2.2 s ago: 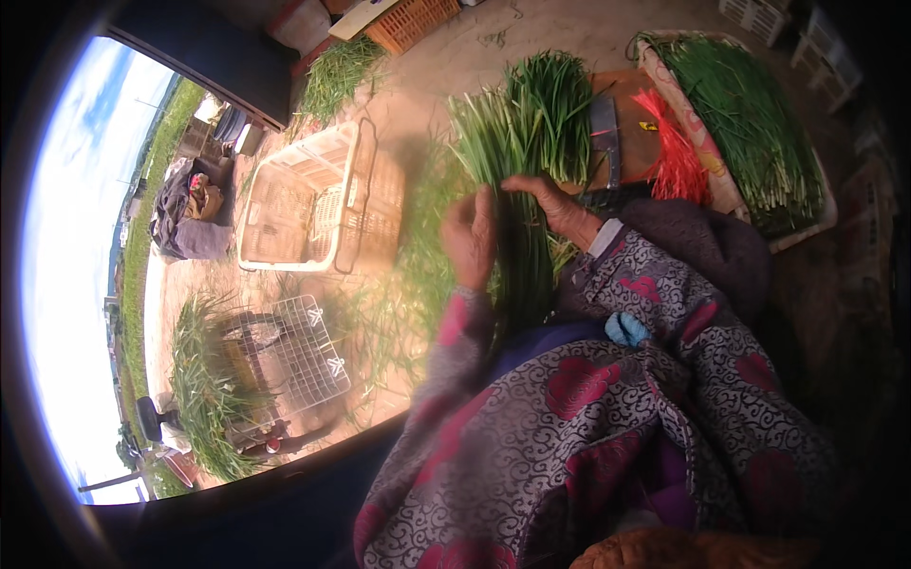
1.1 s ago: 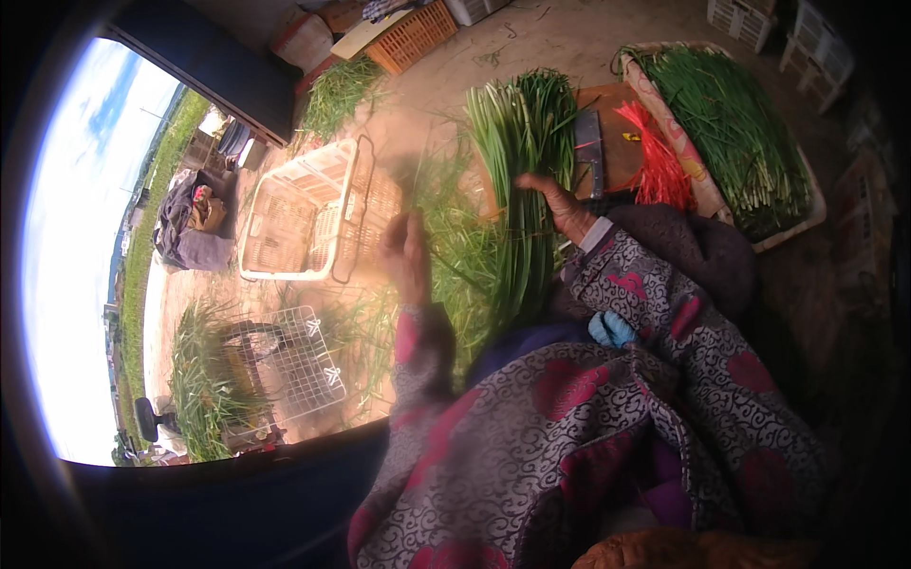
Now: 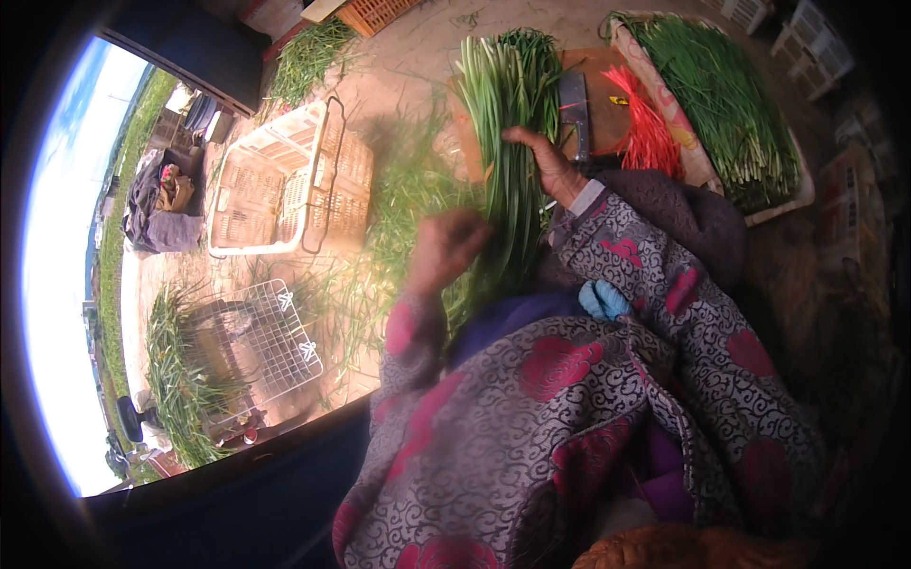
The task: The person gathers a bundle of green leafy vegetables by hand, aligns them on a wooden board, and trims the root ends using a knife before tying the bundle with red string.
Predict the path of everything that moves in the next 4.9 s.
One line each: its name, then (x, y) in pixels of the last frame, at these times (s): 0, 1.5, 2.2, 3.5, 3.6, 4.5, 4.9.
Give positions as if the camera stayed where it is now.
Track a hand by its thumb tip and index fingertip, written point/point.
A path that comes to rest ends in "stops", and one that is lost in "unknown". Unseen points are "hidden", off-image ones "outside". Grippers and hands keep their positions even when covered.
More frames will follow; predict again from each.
large bunch of green chives: (508, 164) (494, 171) (474, 182) (412, 217) (409, 215) (409, 235) (420, 233)
left hand: (485, 231)/(476, 239) (446, 204)/(439, 176) (501, 220)/(500, 199) (428, 246)/(447, 232) (431, 245)/(440, 227) (432, 270)/(430, 252) (418, 263)/(445, 231)
right hand: (507, 131)/(489, 140) (497, 143)/(483, 147) (466, 145)/(480, 131) (499, 140)/(508, 136) (509, 168)/(513, 156) (514, 163)/(518, 157) (418, 205)/(415, 181)

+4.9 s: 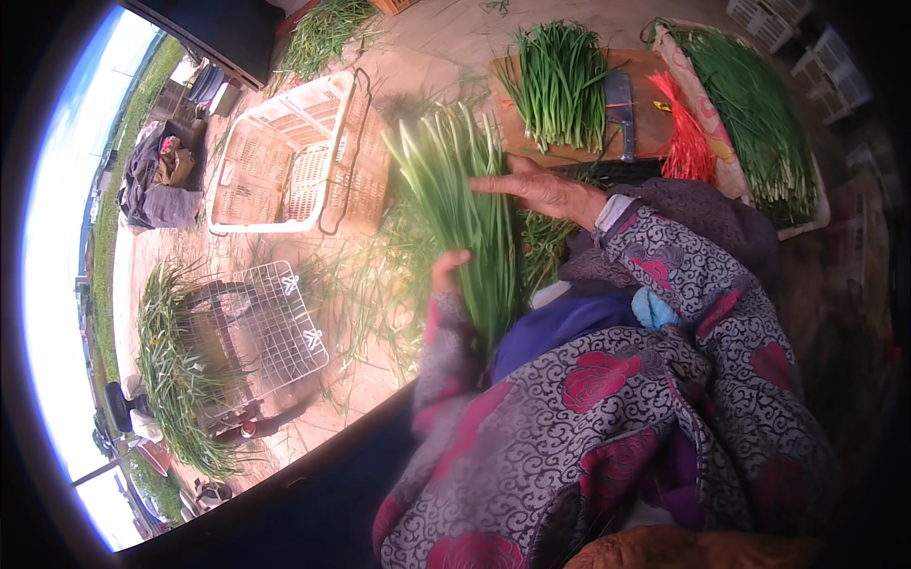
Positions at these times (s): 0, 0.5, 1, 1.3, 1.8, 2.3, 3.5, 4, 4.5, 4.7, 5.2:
large bunch of green chives: (470, 220) (481, 221) (479, 231) (492, 228) (496, 237) (496, 233) (470, 217) (479, 224) (474, 226) (441, 228) (443, 218)
thin yellowish chive leaf: hidden hidden hidden (551, 64) (520, 119) (491, 151) hidden hidden hidden hidden hidden
chive stalk with yellowing leaf: hidden hidden hidden hidden hidden hidden hidden hidden (538, 123) (584, 130) hidden
left hand: (466, 253)/(493, 220) (498, 266)/(538, 245) (496, 281)/(519, 251) (506, 285)/(520, 256) (511, 288)/(516, 263) (512, 278)/(516, 259) (499, 257)/(492, 234) (506, 263)/(494, 242) (493, 266)/(488, 244) (467, 259)/(466, 248) (470, 254)/(465, 236)
right hand: (476, 189)/(466, 162) (507, 188)/(502, 165) (510, 169)/(517, 170) (585, 49)/(591, 46) (506, 138)/(509, 128) (490, 177)/(499, 179) (468, 173)/(477, 172) (470, 187)/(478, 187) (586, 56)/(573, 65) (654, 53)/(645, 67) (476, 157)/(483, 160)

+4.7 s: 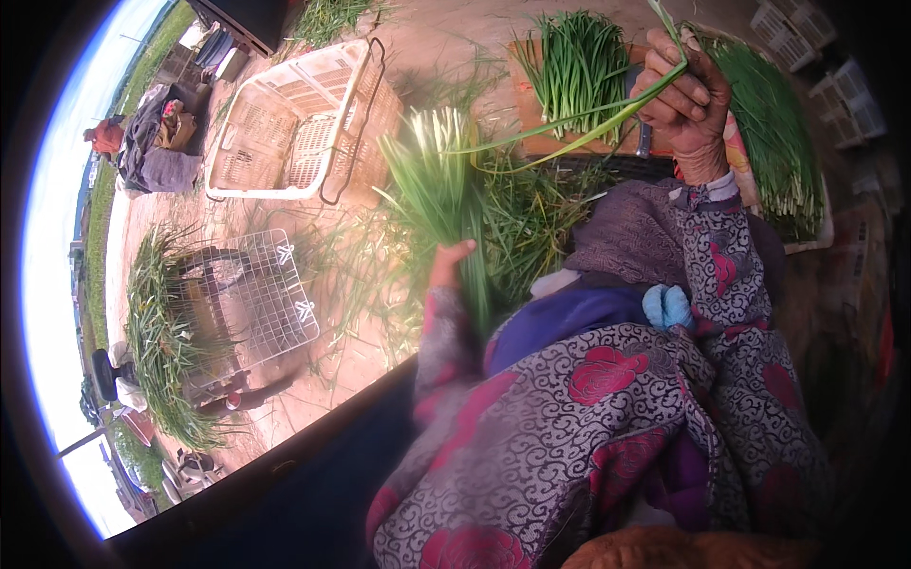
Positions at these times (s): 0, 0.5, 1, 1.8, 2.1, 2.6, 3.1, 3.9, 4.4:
large bunch of green chives: (447, 206) (450, 196) (444, 208) (435, 215) (436, 191) (496, 174) (503, 189) (480, 208) (490, 194)
single green chive stalk: hidden hidden (591, 178) (571, 179) hidden hidden hidden hidden hidden
left hand: (472, 241)/(470, 229) (476, 235)/(471, 216) (459, 243)/(472, 227) (449, 240)/(461, 227) (472, 225)/(460, 200) (504, 206)/(488, 182) (527, 239)/(538, 221) (503, 256)/(502, 243) (506, 259)/(504, 237)
right hand: (692, 51)/(684, 63) (492, 136)/(497, 140) (580, 57)/(576, 70) (565, 105)/(563, 110) (470, 177)/(466, 144) (514, 157)/(504, 157) (537, 132)/(530, 94) (508, 139)/(521, 139) (551, 100)/(547, 92)

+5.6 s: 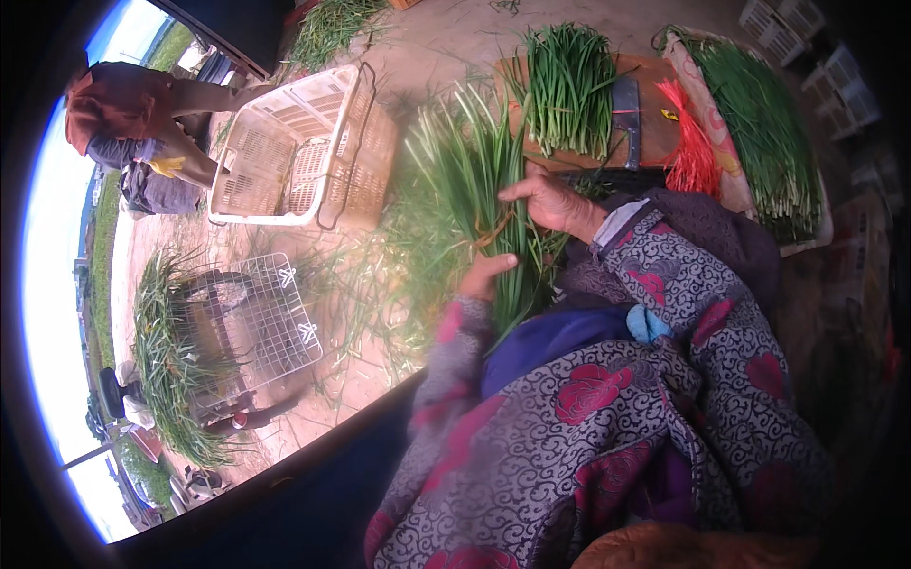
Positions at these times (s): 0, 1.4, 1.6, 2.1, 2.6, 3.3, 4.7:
large bunch of green chives: (487, 206) (456, 212) (464, 213) (468, 227) (448, 233) (432, 234) (487, 188)
chive stalk with withered brown leaves: (492, 232) (464, 227) (461, 235) (514, 125) (641, 187) hidden hidden
left hand: (512, 260)/(510, 228) (488, 251)/(489, 240) (492, 258)/(493, 242) (492, 273)/(489, 244) (472, 270)/(464, 245) (453, 281)/(452, 256) (516, 231)/(491, 203)
right hand: (504, 192)/(485, 160) (483, 226)/(472, 187) (473, 230)/(466, 212) (538, 123)/(497, 116) (771, 173)/(751, 212) (465, 145)/(464, 138) (493, 179)/(482, 155)

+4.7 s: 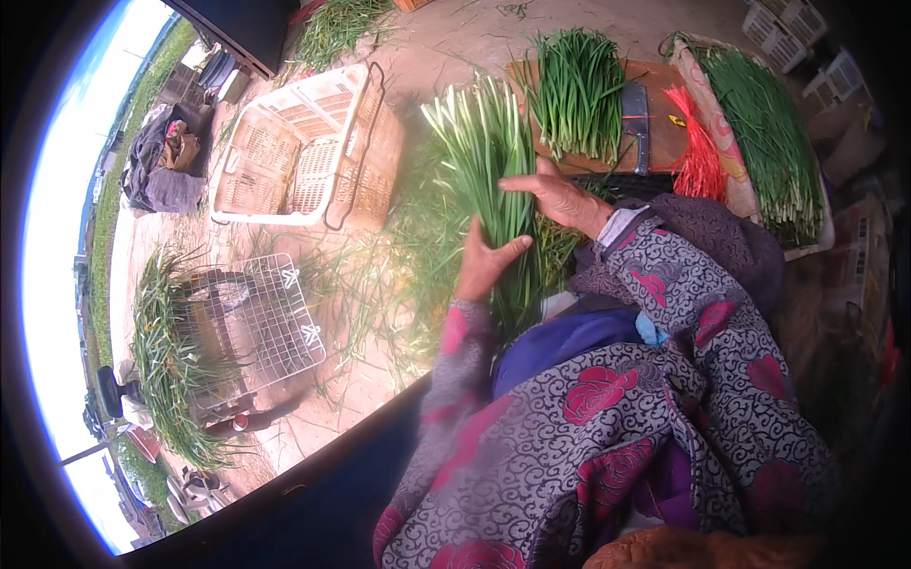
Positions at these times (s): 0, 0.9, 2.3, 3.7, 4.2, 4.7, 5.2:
large bunch of green chives: (498, 192) (508, 197) (465, 224) (433, 241) (469, 233) (449, 236) (461, 236)
left hand: (528, 235)/(501, 207) (537, 245)/(530, 222) (487, 270)/(481, 240) (455, 291)/(469, 252) (481, 278)/(487, 264) (459, 290)/(478, 269) (468, 288)/(488, 260)
right hand: (505, 183)/(494, 159) (522, 137)/(527, 110) (525, 175)/(530, 175) (515, 181)/(512, 181) (542, 173)/(529, 169) (528, 165)/(515, 164) (531, 159)/(531, 172)

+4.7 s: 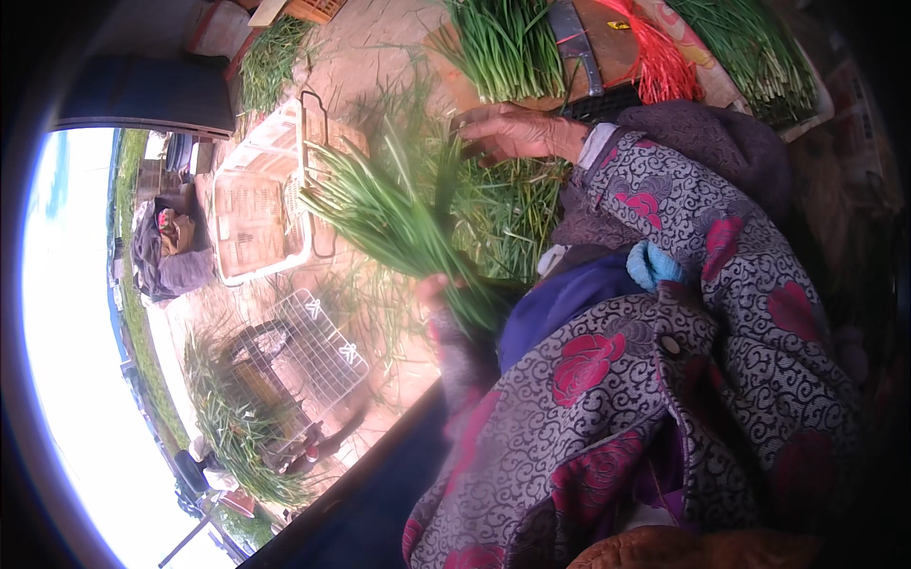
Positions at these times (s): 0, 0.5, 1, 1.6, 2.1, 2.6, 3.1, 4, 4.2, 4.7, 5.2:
large bunch of green chives: (413, 235) (428, 229) (422, 229) (422, 230) (421, 236) (426, 228) (431, 225) (422, 237) (430, 223) stops
small handful of chive stalks: hidden hidden hidden hidden hidden (453, 157) (486, 157) (528, 120) (486, 167) (506, 160) (528, 157)
left hand: (441, 282)/(451, 256) (452, 275)/(462, 242) (444, 279)/(445, 242) (446, 279)/(449, 241) (445, 278)/(446, 241) (455, 266)/(460, 237) (456, 264)/(465, 226) (457, 267)/(462, 224) (462, 262)/(465, 226) (468, 265)/(471, 234) (464, 266)/(474, 234)
right hand: (463, 137)/(454, 140) (462, 131)/(472, 141) (473, 154)/(465, 151) (454, 148)/(456, 150) (520, 113)/(521, 104) (432, 155)/(429, 145) (478, 106)/(465, 121) (497, 59)/(500, 66) (428, 143)/(435, 142) (426, 136)/(439, 122) (461, 146)/(453, 124)

